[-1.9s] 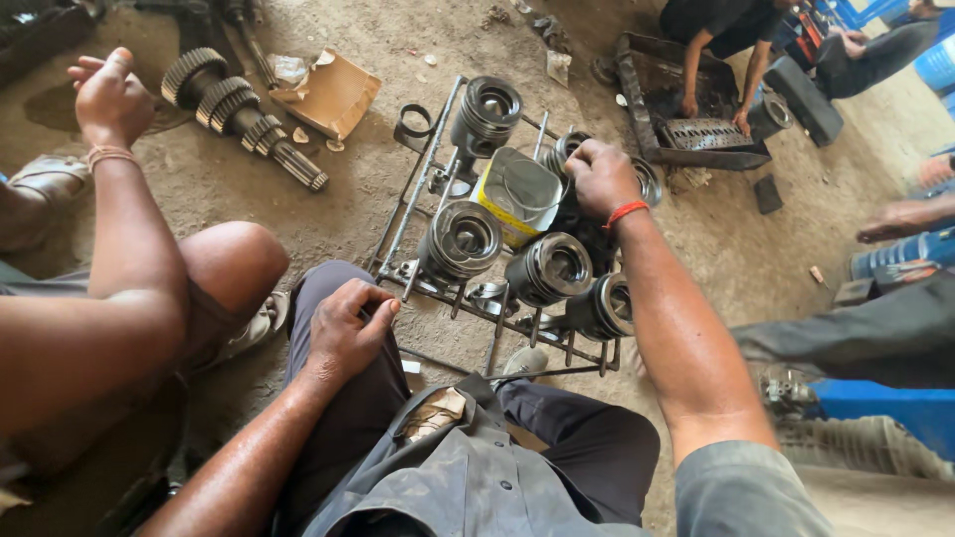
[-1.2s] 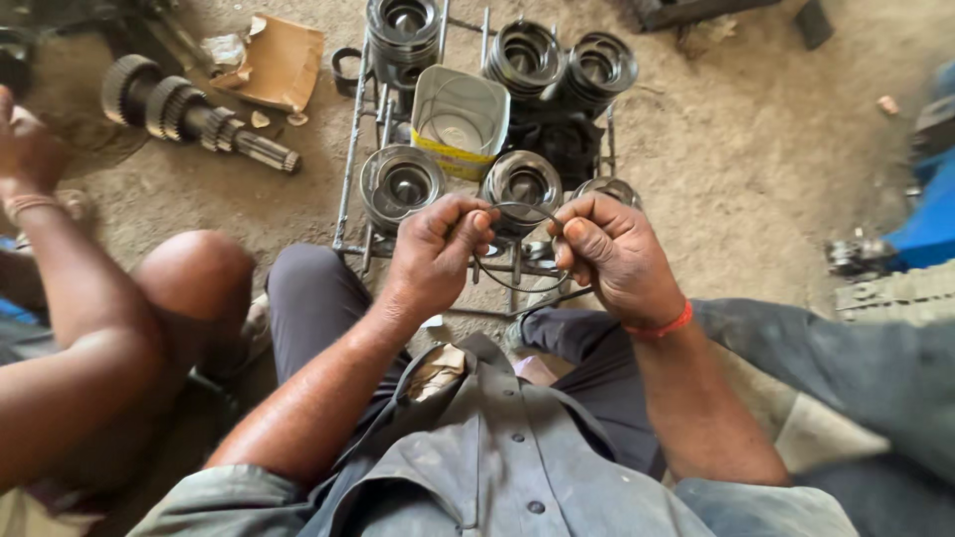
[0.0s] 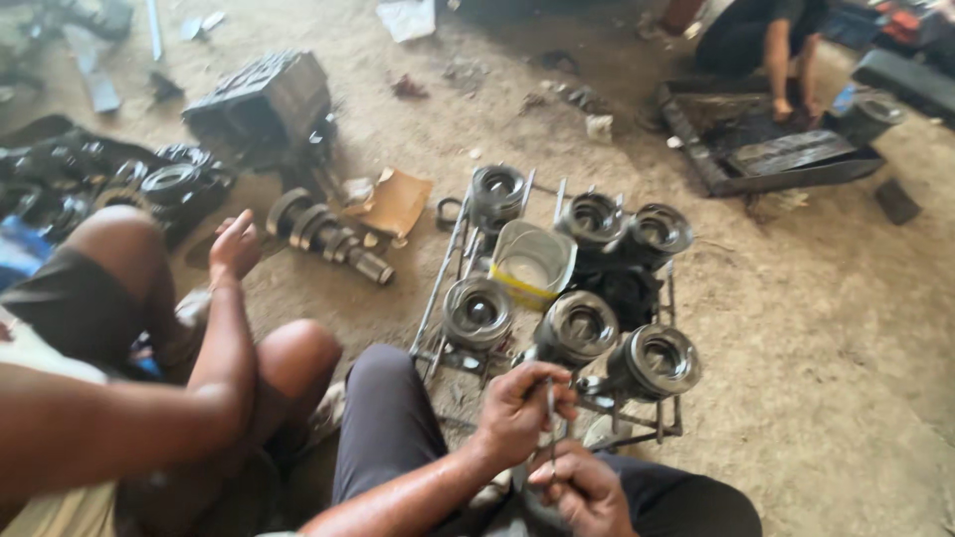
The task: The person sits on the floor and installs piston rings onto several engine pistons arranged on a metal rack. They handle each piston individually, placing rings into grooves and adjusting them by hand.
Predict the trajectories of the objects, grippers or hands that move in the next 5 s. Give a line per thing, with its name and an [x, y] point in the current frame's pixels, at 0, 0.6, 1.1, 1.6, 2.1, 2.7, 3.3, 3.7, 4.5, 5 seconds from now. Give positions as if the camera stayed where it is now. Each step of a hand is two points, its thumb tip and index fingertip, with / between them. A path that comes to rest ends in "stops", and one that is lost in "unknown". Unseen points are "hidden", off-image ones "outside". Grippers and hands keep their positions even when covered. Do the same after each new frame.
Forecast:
dark piston ring: [551, 430] [559, 432] [568, 431] [553, 444] [489, 392] [484, 420] [493, 399] [500, 399] [507, 399] [523, 392]
thin wire spring ring: hidden hidden hidden [562, 444] [612, 393] [583, 364] [577, 344] [561, 336] [581, 349] [591, 327]
left hand: [551, 385]/[565, 377] [540, 384]/[552, 378] [544, 395]/[559, 388] [553, 397]/[556, 392] [500, 385]/[517, 380] [536, 371]/[559, 374] [540, 343]/[552, 343] [545, 338]/[552, 342] [541, 333]/[551, 333] [556, 340]/[556, 322]
right hand: [551, 487]/[539, 478] [561, 489]/[545, 488] [563, 503]/[540, 503] [595, 480]/[572, 479] [657, 423]/[643, 413] [619, 365]/[609, 342] [603, 350]/[625, 307] outside [614, 373]/[608, 377] [624, 364]/[634, 333]

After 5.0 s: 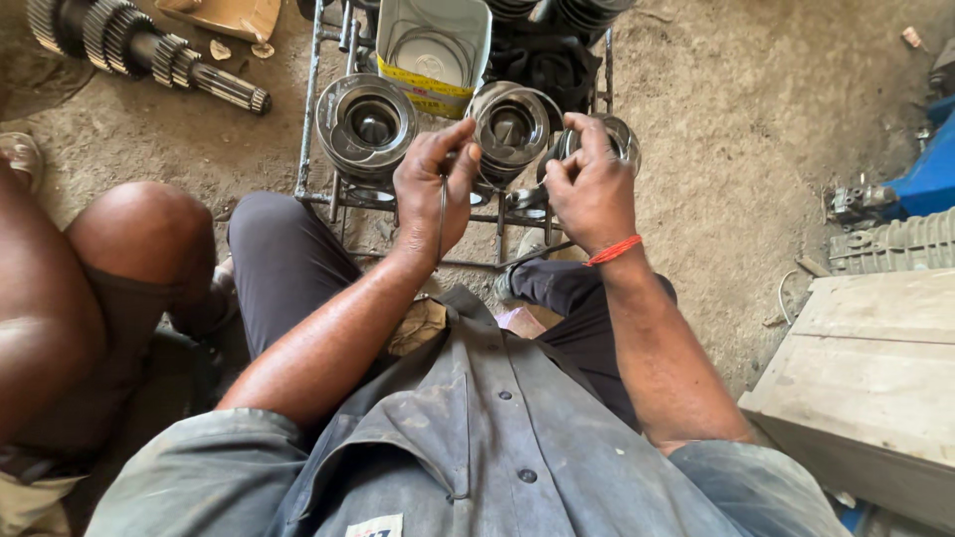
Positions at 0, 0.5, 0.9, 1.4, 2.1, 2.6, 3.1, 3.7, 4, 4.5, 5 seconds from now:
dark piston ring: [443, 213] [456, 184] [469, 206] [481, 219] [491, 203] [488, 224] [487, 230] [482, 226] [482, 223] [470, 220] [458, 218]
thin wire spring ring: [515, 122] [496, 120] [497, 121] [504, 124] [503, 130] [504, 129] [508, 129] [498, 133] [499, 135] [493, 135] [488, 134]
left hand: [474, 144]/[471, 120] [471, 148]/[462, 117] [470, 149]/[451, 112] [465, 163]/[453, 109] [481, 164]/[471, 120] [476, 170]/[456, 104] [496, 175]/[460, 105] [494, 176]/[449, 109] [498, 175]/[448, 111] [494, 172]/[457, 114] [481, 174]/[447, 115]
right hand: [554, 162]/[566, 123] [539, 123]/[537, 111] [524, 121]/[538, 115] [530, 95]/[542, 108] [510, 68]/[525, 79] [516, 50]/[524, 77] [530, 66]/[543, 92] [564, 167]/[545, 70] [541, 172]/[540, 76] [551, 157]/[530, 75] [529, 155]/[521, 70]

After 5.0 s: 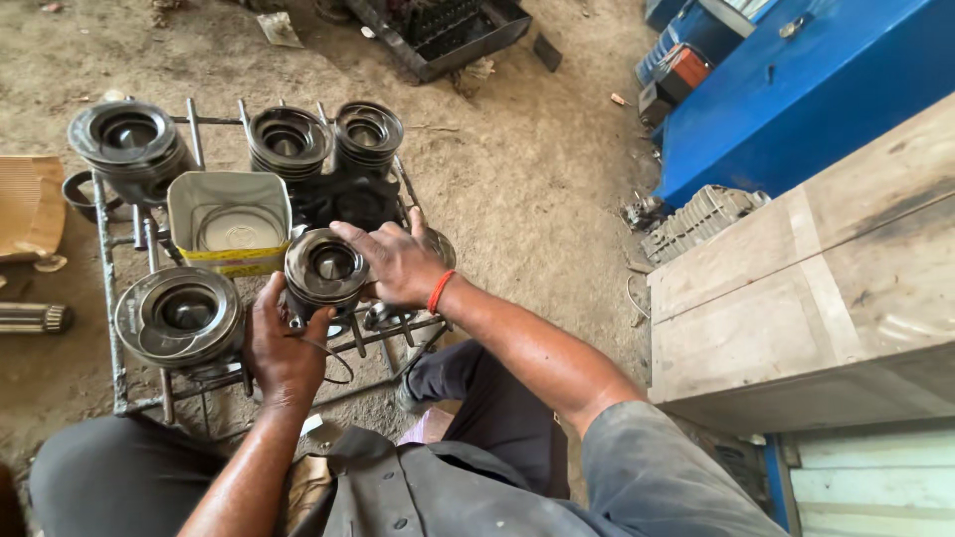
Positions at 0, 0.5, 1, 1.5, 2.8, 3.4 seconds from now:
dark piston ring: [324, 359] [318, 362] [317, 364] [323, 362] [323, 395] [391, 373]
left hand: [332, 312]/[280, 275] [329, 314]/[278, 274] [327, 315]/[274, 276] [328, 313]/[278, 279] [315, 355]/[297, 330] [339, 325]/[356, 325]
right hand: [372, 280]/[335, 219] [358, 298]/[334, 219] [367, 285]/[329, 225] [371, 279]/[330, 224] [364, 296]/[339, 213] [431, 375]/[419, 365]

